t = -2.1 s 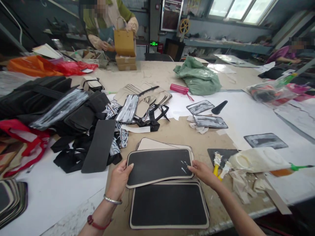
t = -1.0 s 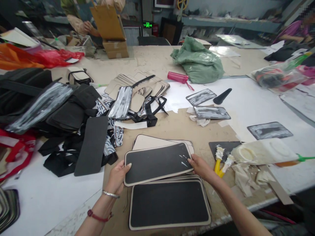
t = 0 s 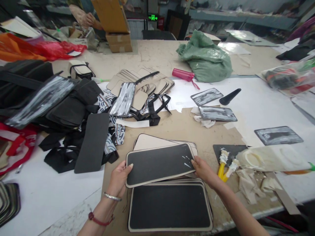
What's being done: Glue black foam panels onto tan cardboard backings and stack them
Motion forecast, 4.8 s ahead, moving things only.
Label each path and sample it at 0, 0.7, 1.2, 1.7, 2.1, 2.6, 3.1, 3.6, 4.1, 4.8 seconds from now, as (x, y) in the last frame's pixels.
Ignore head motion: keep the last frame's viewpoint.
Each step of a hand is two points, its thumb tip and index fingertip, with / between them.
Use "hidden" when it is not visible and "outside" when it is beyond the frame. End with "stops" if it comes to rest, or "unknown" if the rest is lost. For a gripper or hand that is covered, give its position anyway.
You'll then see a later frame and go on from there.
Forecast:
black foam panel on tan backing, with white glue streaks: (160, 164) (160, 166) (164, 183) (166, 213) (164, 214) (163, 214) (165, 214) (165, 214) (166, 211) (165, 209)
left hand: (136, 164)/(134, 159) (132, 169)/(131, 161) (131, 187)/(131, 176) (131, 207)/(133, 191) (124, 215)/(129, 194) (126, 214)/(129, 198) (131, 213)/(132, 200) (131, 209)/(133, 197) (136, 208)/(136, 193) (135, 208)/(136, 192)
right hand: (189, 160)/(189, 161) (194, 164)/(191, 161) (203, 184)/(200, 180) unknown

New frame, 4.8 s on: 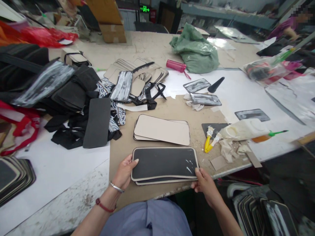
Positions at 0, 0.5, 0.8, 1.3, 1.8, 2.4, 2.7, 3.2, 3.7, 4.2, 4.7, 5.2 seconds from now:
left hand: (142, 160)/(141, 154) (142, 162)/(140, 156) (141, 164)/(139, 157) (143, 165)/(142, 159) (144, 161)/(143, 160) (143, 159)/(142, 160) (144, 161)/(143, 160) (144, 160)/(143, 161) (143, 160)/(143, 162) (142, 162)/(138, 167) (140, 164)/(137, 165) (134, 163)/(134, 163)
right hand: (193, 169)/(195, 174) (194, 172)/(195, 177) (196, 174)/(197, 181) (196, 175)/(198, 180) (196, 171)/(198, 178) (195, 170)/(198, 177) (196, 170)/(198, 178) (195, 169)/(198, 176) (195, 169)/(198, 177) (195, 169)/(199, 178) (197, 171)/(202, 179) (201, 163)/(204, 169)

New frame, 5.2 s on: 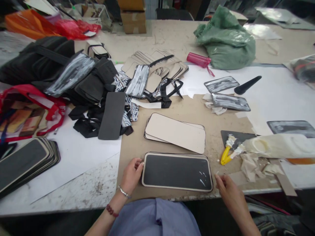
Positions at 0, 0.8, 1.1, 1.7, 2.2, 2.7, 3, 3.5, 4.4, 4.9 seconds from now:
left hand: (143, 163)/(142, 162) (152, 169)/(150, 154) (152, 167)/(151, 154) (152, 165)/(150, 154) (152, 164)/(152, 155) (151, 163)/(151, 159) (151, 162)/(151, 162) (151, 162)/(151, 164) (142, 165)/(142, 165) (143, 173)/(144, 171)
right hand: (216, 177)/(218, 183) (211, 175)/(211, 173) (208, 171)/(209, 169) (206, 166)/(209, 168) stops

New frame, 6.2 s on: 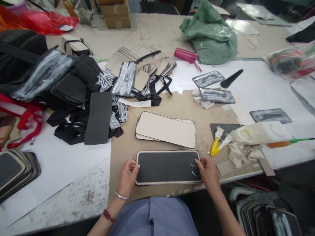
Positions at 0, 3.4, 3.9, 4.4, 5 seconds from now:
black foam panel with glue-coated side: (217, 96) (251, 73) (250, 93) (177, 121) (170, 128)
right hand: (198, 159)/(201, 161) (248, 86)/(249, 90) unknown

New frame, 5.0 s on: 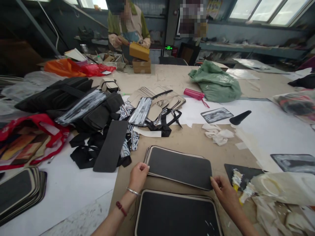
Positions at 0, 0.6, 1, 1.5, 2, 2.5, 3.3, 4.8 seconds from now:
right hand: (211, 179)/(214, 184) (209, 176)/(211, 181) (207, 176)/(210, 181) (207, 176)/(210, 181) (207, 176)/(210, 181) (207, 177)/(209, 181) (208, 177)/(209, 181) (206, 169)/(211, 161)

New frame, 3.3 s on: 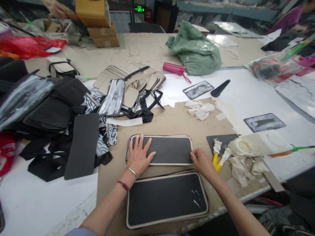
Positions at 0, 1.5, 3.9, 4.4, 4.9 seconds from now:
black foam panel with glue-coated side: (162, 150) (164, 151) (160, 150) (163, 158) (168, 166)
tan cardboard backing: (162, 150) (162, 150) (160, 151) (164, 158) (169, 166)
right hand: (192, 153)/(193, 156) (190, 145)/(195, 137) (187, 151)/(189, 155) unknown

